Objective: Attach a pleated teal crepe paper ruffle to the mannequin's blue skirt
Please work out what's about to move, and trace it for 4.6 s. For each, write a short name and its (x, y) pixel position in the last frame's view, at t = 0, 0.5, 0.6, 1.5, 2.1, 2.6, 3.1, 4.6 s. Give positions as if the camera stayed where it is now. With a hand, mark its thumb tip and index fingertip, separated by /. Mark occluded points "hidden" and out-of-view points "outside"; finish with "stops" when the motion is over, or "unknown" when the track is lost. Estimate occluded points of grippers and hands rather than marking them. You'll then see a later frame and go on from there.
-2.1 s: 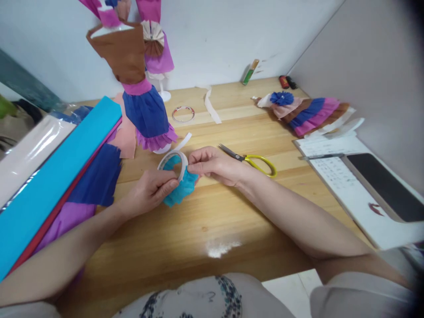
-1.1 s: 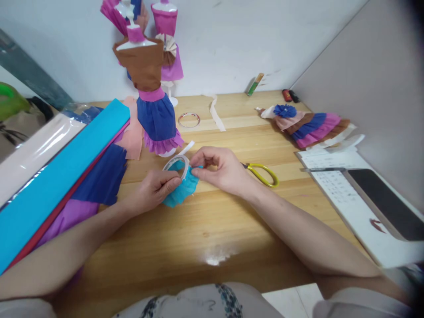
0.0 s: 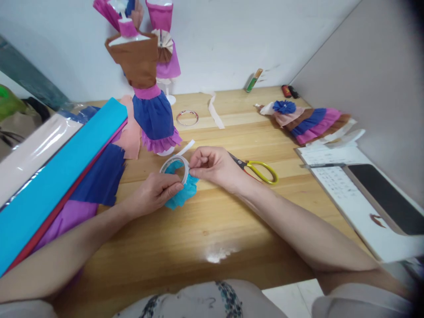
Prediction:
pleated teal crepe paper ruffle: (184, 193) (184, 184) (185, 184) (182, 188) (183, 194) (183, 197) (198, 210) (174, 215)
white double-sided tape roll: (174, 171) (171, 166) (172, 167) (172, 170) (178, 173) (175, 175) (193, 185) (177, 191)
left hand: (186, 184)/(173, 199) (182, 176)/(169, 194) (181, 177)/(168, 193) (183, 180)/(171, 195) (187, 183)/(177, 199) (186, 187)/(173, 199) (160, 155)/(167, 155) (172, 173)/(176, 173)
right hand: (187, 173)/(191, 168) (194, 169)/(190, 160) (194, 170)/(190, 162) (184, 179)/(191, 176) (189, 168)/(197, 177) (190, 180)/(186, 188) (205, 175)/(211, 186) (194, 174)/(186, 178)

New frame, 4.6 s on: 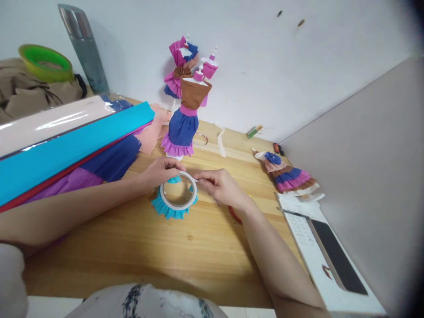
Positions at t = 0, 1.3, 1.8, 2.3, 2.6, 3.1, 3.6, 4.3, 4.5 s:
pleated teal crepe paper ruffle: (170, 210) (182, 206) (186, 204) (190, 202) (191, 204) (196, 197) (197, 201) (195, 211) (193, 211)
white double-sided tape roll: (178, 190) (194, 189) (198, 187) (199, 187) (200, 189) (205, 184) (205, 187) (200, 192) (198, 193)
left hand: (181, 173)/(183, 175) (185, 174)/(187, 173) (185, 176)/(178, 175) (185, 180)/(182, 179) (179, 180)/(180, 182) (181, 177)/(175, 179) (180, 178)/(178, 182) (177, 186)/(183, 190) (176, 184)/(181, 189)
right hand: (197, 181)/(188, 182) (200, 177)/(200, 183) (201, 177)/(202, 182) (195, 178)/(198, 183) (198, 181)/(200, 185) (201, 179)/(202, 184) (202, 181)/(205, 186) (199, 181)/(199, 185) (195, 183)/(197, 187)

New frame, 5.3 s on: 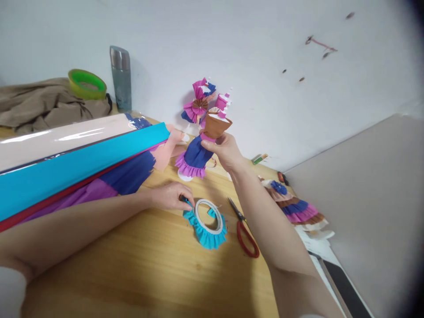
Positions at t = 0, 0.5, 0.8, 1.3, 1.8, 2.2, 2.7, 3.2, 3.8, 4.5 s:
pleated teal crepe paper ruffle: (203, 237) (204, 235) (204, 235) (204, 236) (204, 235) (205, 233) (204, 234) (217, 208) (215, 196) (209, 186)
white double-sided tape roll: (209, 216) (209, 216) (209, 216) (209, 216) (209, 216) (209, 216) (210, 215) (230, 194) (235, 186) (228, 177)
mini mannequin with brown top and blue skirt: (206, 140) (218, 152) (219, 154) (219, 157) (212, 151) stops
left hand: (191, 210)/(194, 211) (191, 208)/(193, 211) (191, 210)/(192, 211) (190, 209)/(192, 212) (190, 208)/(192, 212) (190, 209)/(189, 212) (190, 210)/(189, 213) (194, 184)/(189, 186) (188, 179)/(184, 180) (183, 165)/(182, 168)
right hand: (199, 142)/(200, 133) (219, 157)/(212, 146) (223, 160)/(212, 143) (233, 160)/(214, 151) (214, 155)/(204, 145) (225, 159)/(217, 153) (210, 201)/(205, 204) (237, 187)/(234, 188) (244, 183)/(240, 184) (237, 176)/(233, 177)

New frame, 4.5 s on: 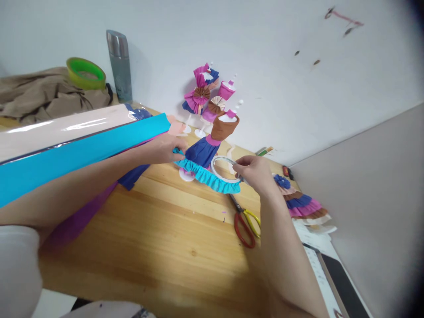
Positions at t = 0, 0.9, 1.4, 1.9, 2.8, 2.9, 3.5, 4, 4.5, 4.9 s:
pleated teal crepe paper ruffle: (207, 178) (205, 174) (206, 169) (207, 170) (206, 168) (206, 168) (207, 165) (206, 162) (206, 164) (204, 170)
white double-sided tape roll: (227, 169) (228, 163) (227, 155) (226, 155) (225, 156) (225, 157) (224, 156) (223, 156) (223, 158) (224, 161)
mini mannequin with brown top and blue skirt: (212, 142) (212, 142) (212, 142) (212, 142) (212, 142) (212, 142) (211, 136) (211, 132) (212, 134) (213, 142)
right hand: (236, 168)/(232, 169) (237, 159)/(234, 159) (236, 150)/(233, 151) (236, 151)/(232, 152) (233, 153)/(229, 155) (234, 153)/(230, 155) (234, 154)/(230, 156) (232, 156)/(228, 157) (231, 157)/(227, 158) (232, 159)/(227, 160)

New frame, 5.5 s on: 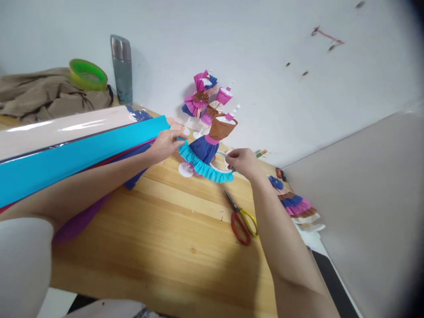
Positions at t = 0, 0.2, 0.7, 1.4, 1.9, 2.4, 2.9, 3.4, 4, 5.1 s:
pleated teal crepe paper ruffle: (202, 169) (203, 169) (204, 175) (195, 176) (192, 177) (194, 175) (193, 176) (190, 178) (192, 177) hidden
white double-sided tape roll: (222, 163) (222, 163) (223, 165) (221, 166) (217, 170) (218, 171) (218, 171) (218, 170) (217, 170) hidden
mini mannequin with brown top and blue skirt: (211, 141) (211, 142) (219, 152) (212, 196) (212, 196) (214, 196) (214, 195) (217, 195) (220, 197) (239, 174)
left hand: (183, 142)/(188, 140) (186, 142)/(189, 142) (195, 147)/(187, 143) (198, 167)/(199, 158) (191, 175)/(194, 157) (197, 186)/(191, 176) (195, 187)/(187, 182) (200, 187)/(187, 182) (201, 174)/(188, 175) (226, 179)/(249, 168)

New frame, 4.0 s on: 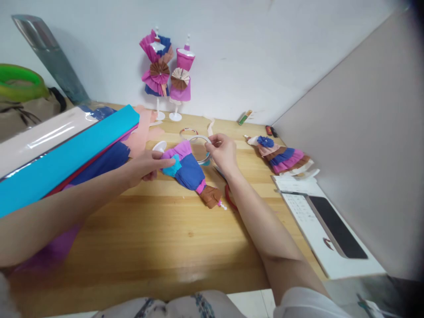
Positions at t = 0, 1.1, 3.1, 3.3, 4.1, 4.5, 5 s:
pleated teal crepe paper ruffle: (172, 166) hidden (172, 166) (173, 177) (164, 182) (163, 174) (165, 166)
white double-sided tape roll: (199, 149) hidden (191, 150) (193, 157) (186, 160) (185, 155) (189, 151)
mini mannequin with brown top and blue skirt: (195, 180) (197, 151) (160, 129) (158, 132) (148, 143) (110, 123) (137, 112)
left hand: (177, 160)/(166, 165) (197, 159)/(219, 139) (162, 123)/(164, 119) unknown

